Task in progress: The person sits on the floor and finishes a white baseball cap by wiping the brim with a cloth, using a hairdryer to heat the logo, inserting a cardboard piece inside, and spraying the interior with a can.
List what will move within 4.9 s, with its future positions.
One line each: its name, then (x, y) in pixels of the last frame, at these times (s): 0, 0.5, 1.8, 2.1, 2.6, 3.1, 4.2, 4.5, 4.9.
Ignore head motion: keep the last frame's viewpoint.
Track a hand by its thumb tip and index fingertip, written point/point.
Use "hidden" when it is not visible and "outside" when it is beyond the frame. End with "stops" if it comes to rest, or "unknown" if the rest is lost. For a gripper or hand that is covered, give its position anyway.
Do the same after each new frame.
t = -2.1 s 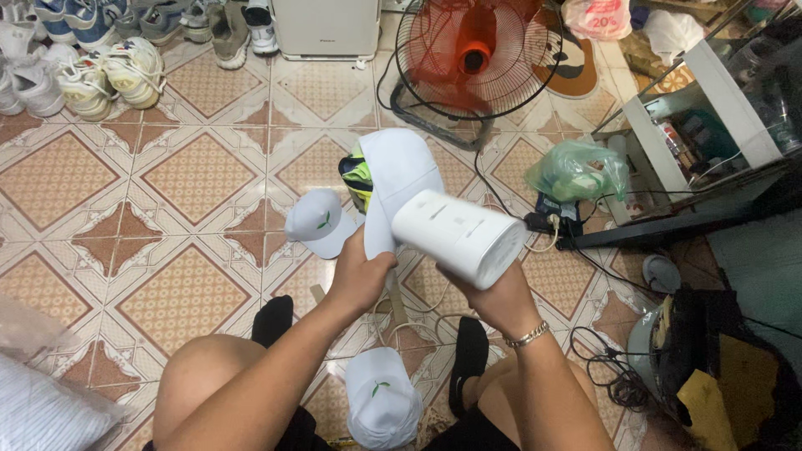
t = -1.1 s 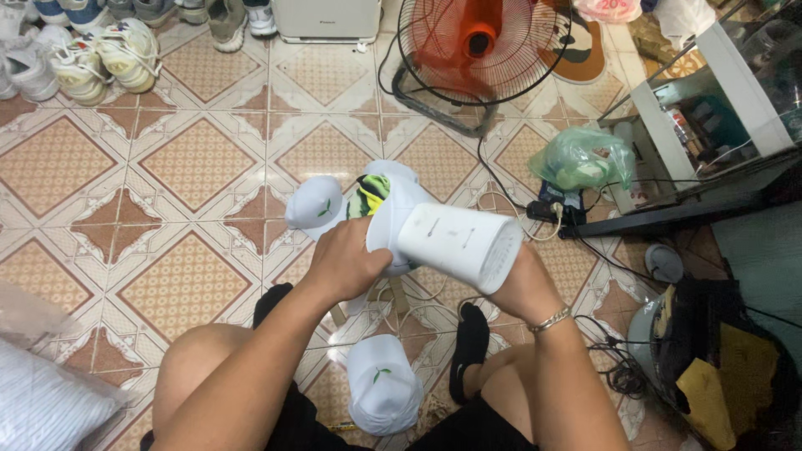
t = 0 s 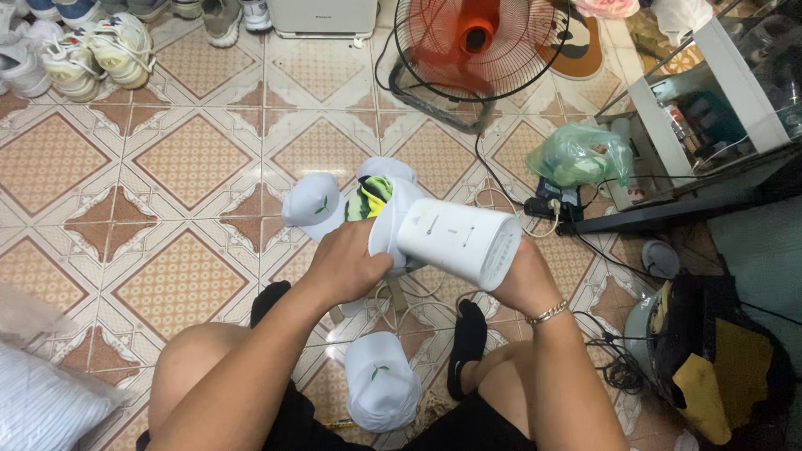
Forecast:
white baseball cap with sprout logo: (396, 218) (398, 209) (407, 212) (403, 199) (400, 196) (389, 196) (387, 221) (381, 197) (382, 182)
white handheld steamer (dryer): (459, 243) (446, 260) (482, 221) (472, 227) (478, 220) (445, 245) (434, 270) (542, 191) (497, 195)
green cloth and watermelon plush bundle: (368, 198) (365, 196) (373, 193) (373, 185) (364, 180) (355, 188) (360, 193) (326, 179) (324, 182)
left hand: (387, 256)/(387, 243) (386, 252)/(388, 238) (388, 270)/(396, 241) (386, 272)/(395, 242) (384, 258)/(390, 227) (377, 246)/(384, 227) (368, 245)/(376, 240) (358, 225)/(367, 202) (348, 217)/(359, 188)
right hand: (464, 271)/(468, 246) (465, 278)/(470, 252) (471, 262)/(475, 229) (465, 264)/(471, 232) (465, 259)/(468, 230) (461, 268)/(461, 233) (460, 279)/(466, 264) (503, 220)/(513, 217) (473, 224)/(476, 223)

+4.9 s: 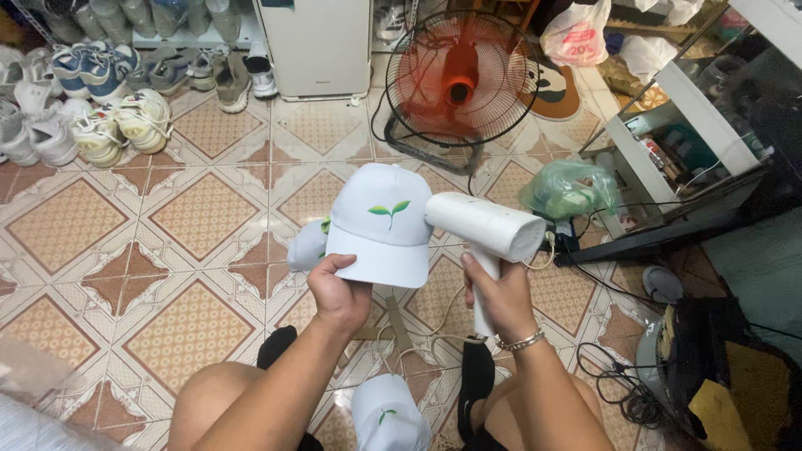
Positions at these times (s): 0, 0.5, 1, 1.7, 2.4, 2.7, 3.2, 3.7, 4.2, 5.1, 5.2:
white baseball cap with sprout logo: (380, 223) (370, 219) (363, 214) (389, 214) (393, 227) (393, 230) (396, 233) stops
white handheld steamer (dryer): (486, 229) (464, 234) (439, 254) (472, 237) (491, 234) (489, 238) (500, 230) stops
green cloth and watermelon plush bundle: (326, 225) (315, 226) (307, 212) (348, 198) (351, 199) stops
left hand: (348, 256)/(358, 229) (346, 264)/(358, 232) (347, 266)/(359, 236) (378, 283)/(385, 255) (363, 292)/(374, 269) (363, 295)/(377, 271) (362, 294)/(374, 263) (358, 293)/(373, 261) (359, 294)/(373, 256) (359, 297)/(374, 270) (358, 297)/(373, 269)
right hand: (465, 257)/(469, 257) (440, 269)/(445, 270) (429, 288)/(436, 281) (460, 272)/(465, 267) (482, 264)/(485, 257) (485, 267)/(488, 258) stops

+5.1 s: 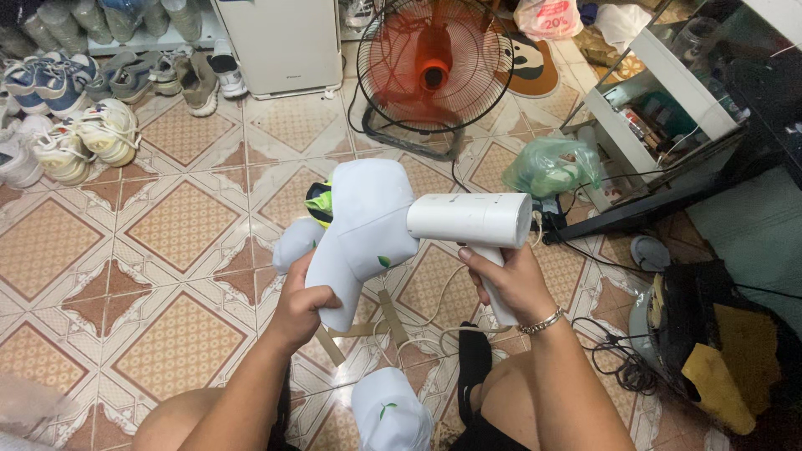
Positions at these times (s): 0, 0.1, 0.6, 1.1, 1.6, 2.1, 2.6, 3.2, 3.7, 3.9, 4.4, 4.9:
white baseball cap with sprout logo: (365, 234) (364, 234) (362, 239) (365, 238) (359, 248) (342, 241) (328, 239) (313, 232) (262, 221) (253, 215) (247, 232) (411, 286)
white handheld steamer (dryer): (471, 222) (468, 222) (454, 235) (465, 217) (510, 203) (453, 238) (440, 233) (407, 252) (425, 259) (428, 287) (423, 277) (425, 284)
green cloth and watermelon plush bundle: (320, 203) (319, 202) (320, 207) (321, 206) (319, 197) (302, 191) (277, 204) (257, 209) hidden hidden hidden (364, 300)
left hand: (332, 298)/(347, 269) (332, 298)/(346, 268) (332, 298)/(347, 268) (333, 300)/(349, 267) (304, 274)/(328, 238) (296, 276)/(322, 240) (286, 274)/(307, 232) (283, 270)/(298, 231) (213, 257)/(232, 214) (203, 246)/(221, 210) (209, 243)/(218, 224) (429, 298)/(419, 293)
right hand: (464, 255)/(467, 246) (461, 259)/(464, 247) (455, 266)/(458, 252) (456, 255)/(460, 249) (489, 231)/(490, 229) (453, 274)/(457, 256) (431, 270)/(439, 260) (402, 277)/(410, 253) (439, 278)/(435, 269) (434, 295)/(440, 292) (405, 303)/(409, 284) (434, 323)/(432, 307)

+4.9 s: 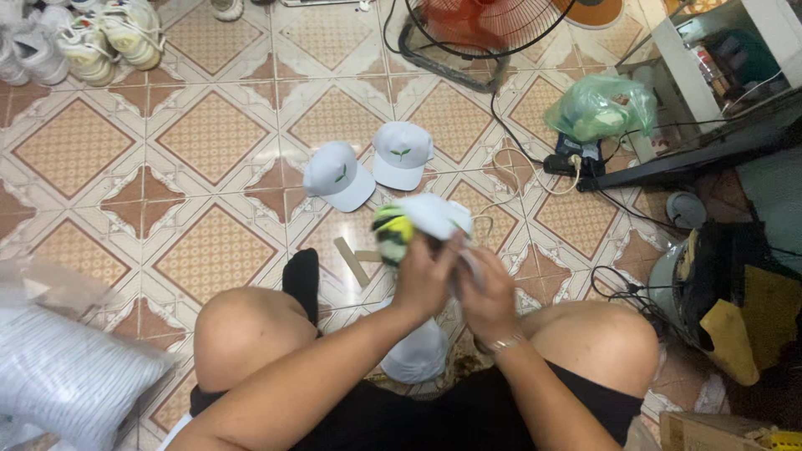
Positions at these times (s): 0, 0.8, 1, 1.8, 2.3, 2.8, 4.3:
white baseball cap with sprout logo: (439, 225) outside outside (607, 297) (443, 257) (263, 153) (365, 368)
green cloth and watermelon plush bundle: (392, 234) outside outside (354, 273) (303, 317) stops
brown cardboard strip: (351, 262) (351, 262) (351, 262) (351, 262) (351, 262) (345, 272) (567, 370)
left hand: (457, 239)/(445, 234) outside outside (376, 266)/(348, 279) (383, 280)/(401, 301) (269, 204)/(278, 203) (332, 445)/(347, 433)
right hand: (458, 263)/(458, 248) (511, 450)/(495, 438) (514, 433)/(509, 421) (598, 382)/(617, 349) (437, 319)/(441, 299) (343, 275)/(346, 247) (589, 341)/(569, 332)

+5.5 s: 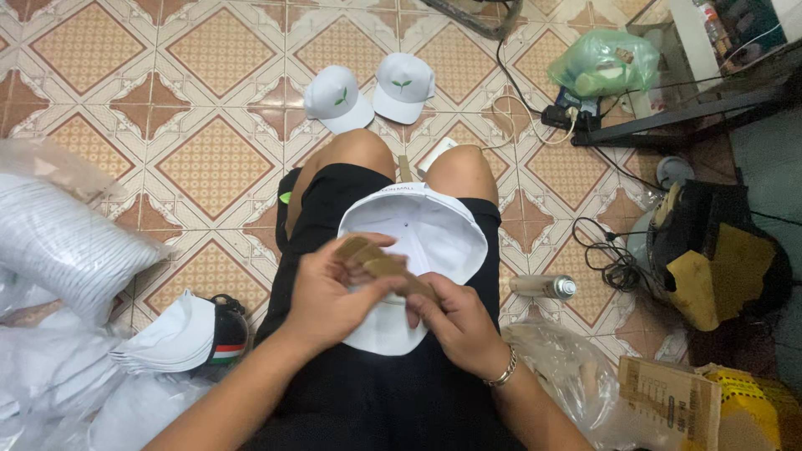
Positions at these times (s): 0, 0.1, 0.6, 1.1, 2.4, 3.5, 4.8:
white baseball cap with sprout logo: (411, 254) (411, 254) (411, 254) (402, 265) (401, 280) (397, 300) (401, 250)
brown cardboard strip: (386, 268) (411, 284) (394, 323) (468, 244) (381, 271) (379, 304) (394, 267)
left hand: (390, 271)/(390, 250) (402, 282)/(405, 263) (405, 301)/(414, 279) (391, 277)/(385, 260) (368, 278)/(352, 262) (361, 289)/(340, 243) (355, 254)/(322, 214)
right hand: (412, 300)/(406, 300) (412, 293)/(403, 297) (420, 272)/(421, 230) (460, 245)/(470, 229) (388, 276)/(402, 278) (384, 321)/(394, 321) (406, 292)/(407, 235)

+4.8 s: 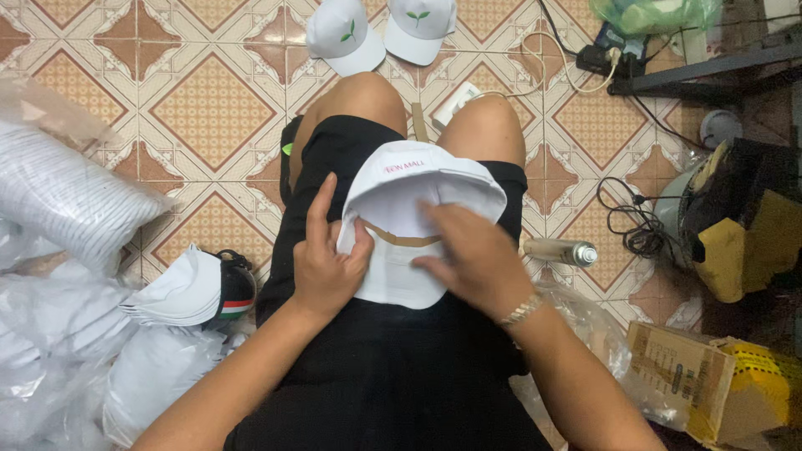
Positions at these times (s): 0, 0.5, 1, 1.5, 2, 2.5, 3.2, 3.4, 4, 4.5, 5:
white baseball cap with sprout logo: (414, 223) (447, 226) (422, 224) (422, 227) (426, 226) (423, 229) (414, 248) (413, 245) (427, 244) (424, 243) (423, 235)
brown cardboard strip: (403, 238) (413, 242) (422, 247) (421, 247) (419, 244) (420, 244) hidden hidden hidden hidden (425, 243)
left hand: (361, 223)/(324, 179) (382, 244)/(338, 207) (374, 223)/(335, 174) (373, 222)/(324, 169) (382, 220)/(335, 172) (373, 218)/(352, 169) (359, 239)/(372, 238) (372, 255)/(365, 239) (415, 255)/(423, 228) (428, 260)/(438, 243) (409, 246)/(401, 233)
right hand: (416, 267)/(421, 205) (455, 249)/(481, 243) (462, 245)/(485, 219) (465, 237)/(485, 214) (456, 235)/(470, 229) (463, 222)/(498, 186) (479, 258)/(456, 247) (462, 251)/(452, 250) (490, 236)/(517, 212) (457, 247)/(503, 204) (494, 240)/(510, 218)

